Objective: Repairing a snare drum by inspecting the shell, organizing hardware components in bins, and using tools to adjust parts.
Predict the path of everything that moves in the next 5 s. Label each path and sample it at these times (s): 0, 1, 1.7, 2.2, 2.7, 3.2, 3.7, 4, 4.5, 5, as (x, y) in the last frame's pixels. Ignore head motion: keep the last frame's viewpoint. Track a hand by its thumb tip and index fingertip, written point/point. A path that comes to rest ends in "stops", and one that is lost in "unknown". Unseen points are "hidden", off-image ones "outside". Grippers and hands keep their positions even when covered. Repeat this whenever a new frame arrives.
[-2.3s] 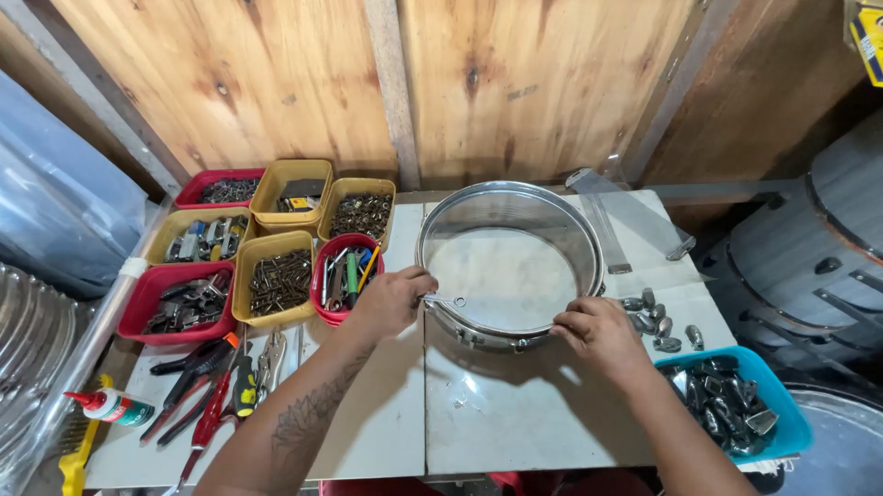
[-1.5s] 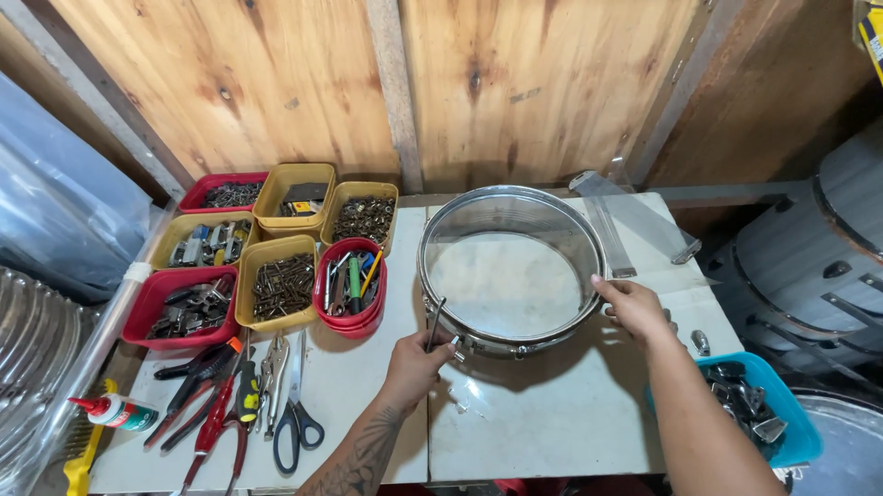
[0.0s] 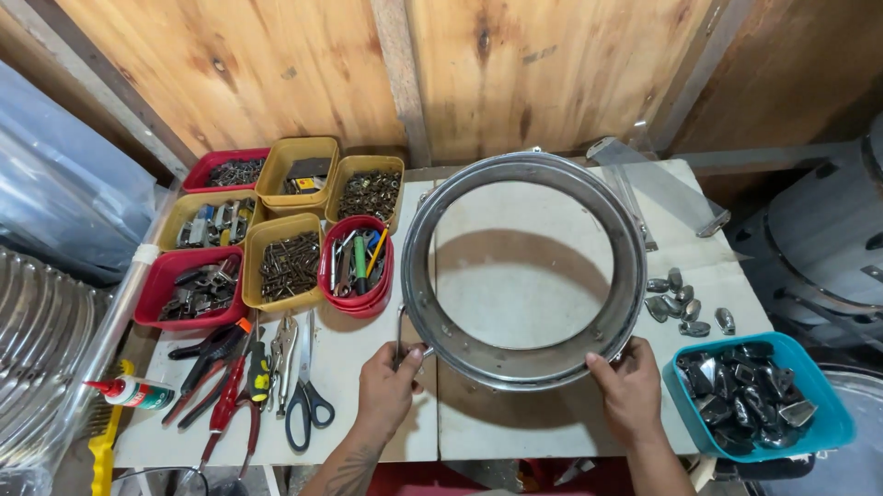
chrome snare drum: (523, 271) (519, 276) (528, 260) (531, 256) (529, 253) (518, 248) (514, 236) stops
small silver wrench: (400, 335) (397, 346) (440, 360) (494, 303) (503, 294) (476, 279) (491, 296) (491, 298) (481, 286) (478, 296)
T-shaped metal drum key: (425, 354) (426, 367) hidden hidden hidden hidden hidden hidden hidden (468, 286)
left hand: (416, 350)/(416, 360) (418, 364)/(419, 369) (464, 358)/(462, 348) (488, 326)/(479, 321) (493, 318)/(479, 315) (474, 308)/(459, 300) (489, 308)/(501, 311) (512, 303)/(509, 299) (493, 302)/(495, 293) (500, 309)/(500, 302)
right hand: (591, 354)/(612, 346) (590, 364)/(610, 350) (596, 329)/(612, 325) (584, 301)/(602, 307) (582, 292)/(595, 302) (563, 287)/(576, 299) (529, 304)/(538, 291) (524, 314)/(526, 298) stops

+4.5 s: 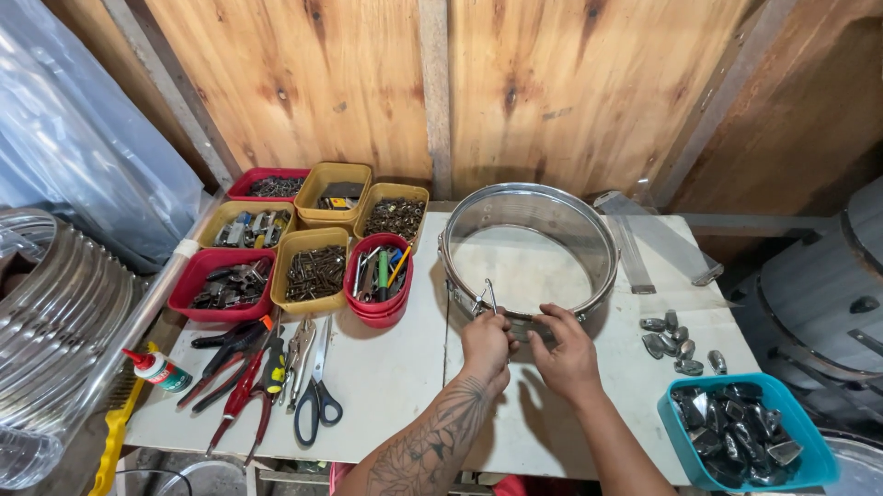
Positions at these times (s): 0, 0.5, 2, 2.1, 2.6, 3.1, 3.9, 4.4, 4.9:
small silver wrench: (493, 303) (489, 311) (448, 289) (446, 281) (472, 287) (487, 299) (457, 314) (445, 278) (468, 284)
left hand: (503, 318)/(504, 311) (509, 325)/(508, 319) (421, 280)/(408, 277) (432, 277)/(419, 272) (497, 253)/(486, 252) (563, 317)/(547, 308) (439, 342)/(426, 323) (424, 266)/(414, 264) (473, 250)/(475, 243)
right hand: (532, 333)/(536, 319) (532, 333)/(535, 318) (500, 323)/(508, 308) (501, 324)/(508, 308) (504, 320)/(507, 306) (508, 317)/(510, 319) (504, 316)/(508, 305) stops

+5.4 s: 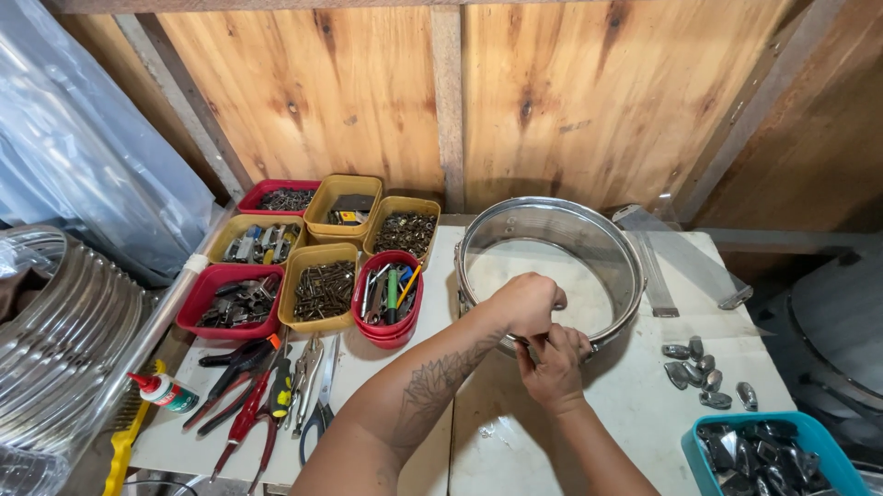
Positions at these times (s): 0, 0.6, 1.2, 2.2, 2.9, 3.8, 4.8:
chrome snare drum: (550, 276) (552, 278) (551, 281) (545, 304) (547, 308) (550, 317) (551, 317)
small silver wrench: (496, 321) (514, 338) hidden (408, 391) stops
left hand: (546, 320)/(562, 306) (529, 327)/(558, 302) (486, 324)/(488, 321) (414, 396)/(414, 390) (409, 393)/(409, 389) stops
right hand: (518, 341)/(524, 332) (520, 342)/(522, 330) (602, 348)/(606, 326) (501, 362)/(512, 352) (585, 382)/(595, 367) (510, 388)/(526, 393) (568, 369)/(575, 360)

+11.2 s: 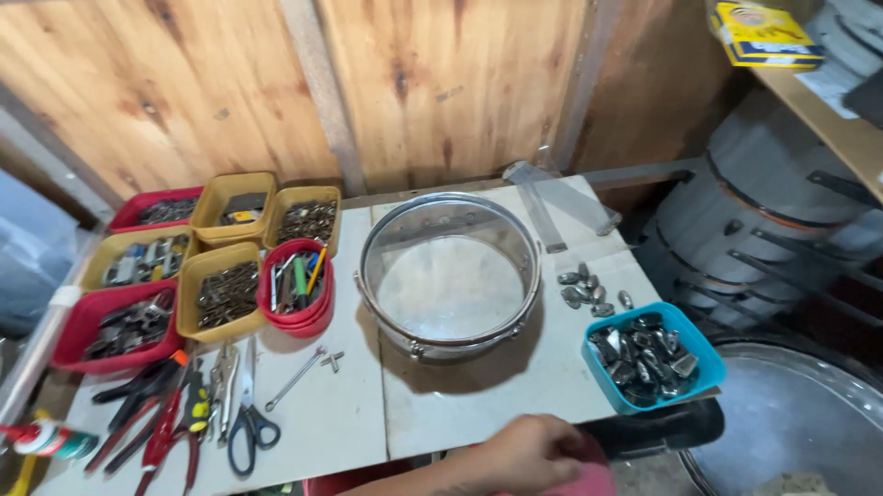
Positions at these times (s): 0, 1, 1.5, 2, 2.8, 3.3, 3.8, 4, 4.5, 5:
left hand: (579, 468)/(583, 447) (315, 390)/(313, 377) (329, 375)/(342, 361) (325, 381)/(336, 368) (326, 381)/(340, 368) (338, 373)/(341, 371) (331, 378)/(338, 372) (330, 385)/(336, 375) (336, 387)/(331, 366) (314, 329)/(313, 318)

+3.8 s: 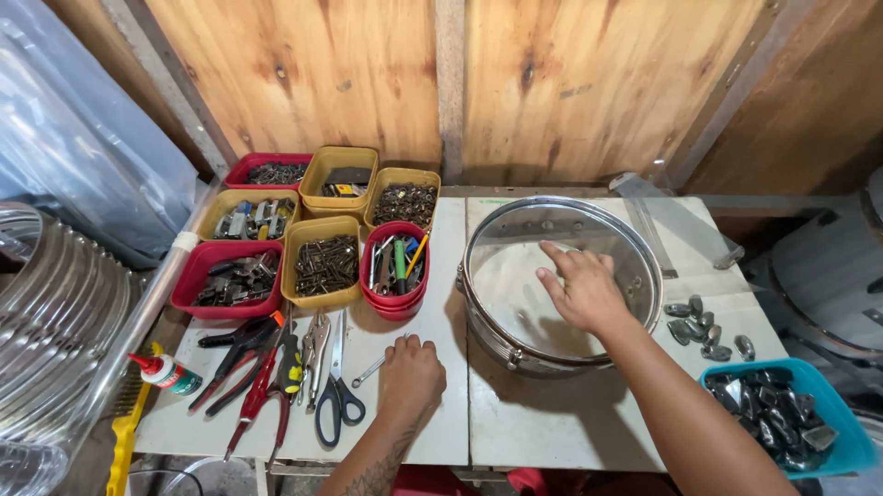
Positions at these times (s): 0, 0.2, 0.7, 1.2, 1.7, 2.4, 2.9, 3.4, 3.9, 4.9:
yellow pencil: (415, 255) (415, 255) (415, 255) (415, 255) (415, 232) (385, 306) (428, 330) (412, 344) (477, 368) (436, 317)
left hand: (422, 365)/(427, 360) (421, 371)/(426, 362) (431, 376)/(425, 353) (417, 314)/(414, 302) (415, 248)/(405, 247) (375, 346)/(383, 328) (395, 367)/(401, 351) (399, 386)/(402, 374) (448, 390)/(439, 395) (424, 371)/(422, 383)
right hand: (540, 270)/(541, 244) (547, 275)/(549, 242) (561, 367)/(565, 320) (612, 366)/(612, 340) (660, 382)/(656, 387) (634, 328)/(630, 349) (632, 310)/(629, 331) (632, 331)/(643, 364) (633, 343)/(640, 373) (629, 346)/(636, 368)

